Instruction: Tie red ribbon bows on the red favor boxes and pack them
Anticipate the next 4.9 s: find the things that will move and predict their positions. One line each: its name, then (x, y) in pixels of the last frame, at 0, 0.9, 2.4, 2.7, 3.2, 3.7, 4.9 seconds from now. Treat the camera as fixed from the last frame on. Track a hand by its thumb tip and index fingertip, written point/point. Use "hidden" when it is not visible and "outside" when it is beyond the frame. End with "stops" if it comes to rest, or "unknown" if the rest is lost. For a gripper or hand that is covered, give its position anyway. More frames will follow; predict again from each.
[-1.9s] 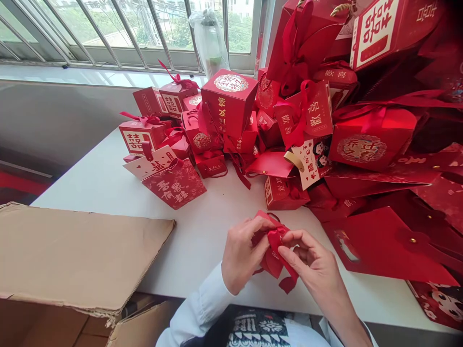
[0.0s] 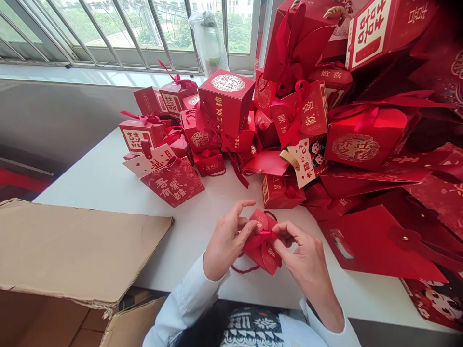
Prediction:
left hand: (258, 219)/(257, 207) (264, 229)/(261, 209) (257, 241)/(256, 238) (251, 242)/(252, 249) (255, 253)/(246, 274) (264, 238)/(263, 233) (259, 225)/(259, 226)
right hand: (274, 235)/(271, 240) (268, 234)/(264, 227) (288, 235)/(286, 228) (277, 230)/(278, 220) (280, 225)/(281, 212) (279, 223)/(280, 211) (274, 229)/(273, 222)

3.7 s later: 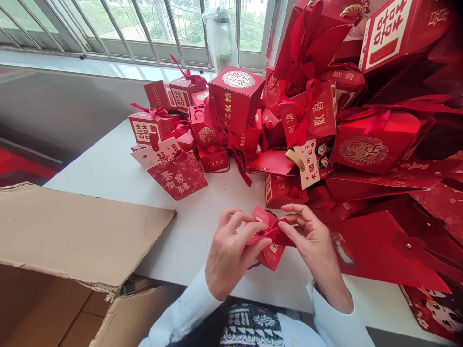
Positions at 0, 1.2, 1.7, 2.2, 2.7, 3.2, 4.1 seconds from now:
left hand: (264, 234)/(264, 230) (260, 222)/(260, 223) (260, 210)/(257, 206) (261, 214)/(258, 205) (260, 224)/(258, 214) (254, 222)/(258, 218) (253, 216)/(259, 215)
right hand: (281, 221)/(281, 209) (275, 226)/(274, 220) (268, 233)/(267, 235) (262, 220)/(259, 226) (268, 218)/(261, 226) (263, 218)/(262, 223) (286, 220)/(285, 211)

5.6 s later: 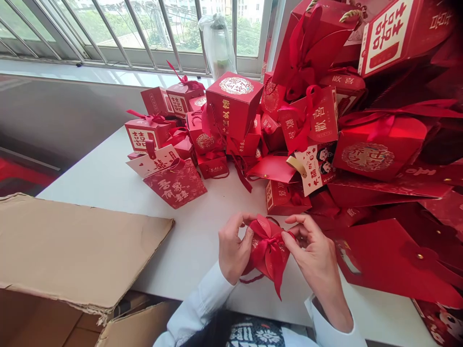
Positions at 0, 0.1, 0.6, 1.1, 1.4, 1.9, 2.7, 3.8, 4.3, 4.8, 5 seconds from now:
left hand: (250, 225)/(258, 224) (249, 226)/(257, 223) (250, 237)/(259, 227) (277, 241)/(278, 247) (282, 244)/(280, 242) (277, 244)/(273, 242) (271, 244)/(276, 249) (260, 243)/(250, 218) (266, 236)/(255, 213) (260, 217)/(256, 209) (260, 216)/(254, 207)
right hand: (284, 232)/(286, 226) (284, 232)/(287, 225) (285, 231)/(291, 220) stops

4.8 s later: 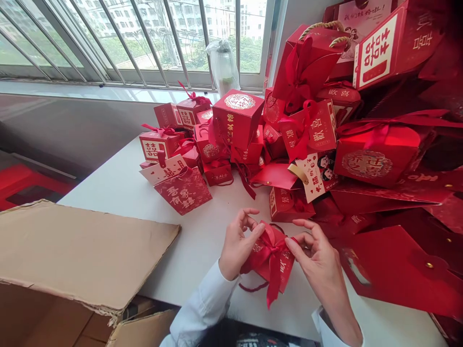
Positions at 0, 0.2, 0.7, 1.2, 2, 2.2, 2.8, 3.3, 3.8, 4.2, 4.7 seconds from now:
left hand: (264, 223)/(260, 215) (264, 222)/(258, 214) (263, 226)/(260, 216) (263, 227)/(261, 217) (277, 251)/(274, 244) (271, 246)/(273, 252) (265, 231)/(262, 221) (264, 225)/(260, 236) (261, 225)/(257, 235) (260, 226)/(257, 236) (261, 229)/(259, 232)
right hand: (287, 237)/(292, 226) (288, 238)/(293, 225) (287, 238)/(292, 225) (288, 236)/(294, 223) (288, 236)/(294, 222) (289, 236)/(295, 222) (282, 241)/(289, 223) (285, 241)/(290, 223) (287, 239)/(294, 222) (288, 238)/(299, 222) (301, 241)/(317, 226)

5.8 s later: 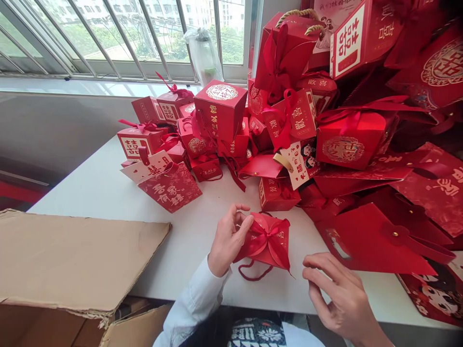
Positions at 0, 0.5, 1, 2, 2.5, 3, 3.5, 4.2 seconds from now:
left hand: (251, 213)/(251, 212) (251, 224)/(252, 216) (253, 223)/(253, 217) (252, 218)/(259, 215) (256, 214)/(257, 214) stops
right hand: (313, 274)/(300, 278) (279, 245)/(269, 233) (271, 231)/(267, 221) (276, 226)/(273, 224) (271, 228)/(272, 221) (269, 228)/(272, 216) (282, 224)/(288, 210) (281, 222)/(286, 207)

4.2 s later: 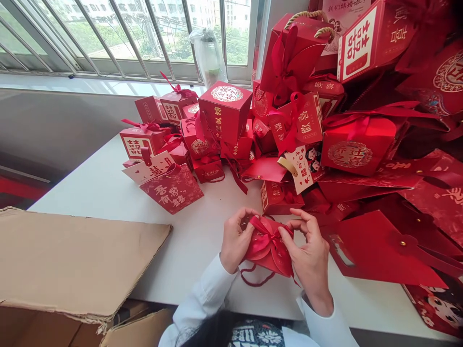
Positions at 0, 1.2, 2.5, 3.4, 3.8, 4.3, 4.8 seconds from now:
left hand: (258, 218)/(261, 219) (277, 239)/(275, 239) (255, 233)/(248, 217) (243, 260)/(238, 279) (234, 263)/(231, 276) (247, 272)/(241, 252) (253, 287)/(259, 215)
right hand: (285, 228)/(291, 213) (286, 227)/(296, 212) (289, 230)/(298, 214) (286, 232)/(291, 217) (287, 232)/(291, 217) (294, 243)/(302, 222) (302, 239)/(299, 223)

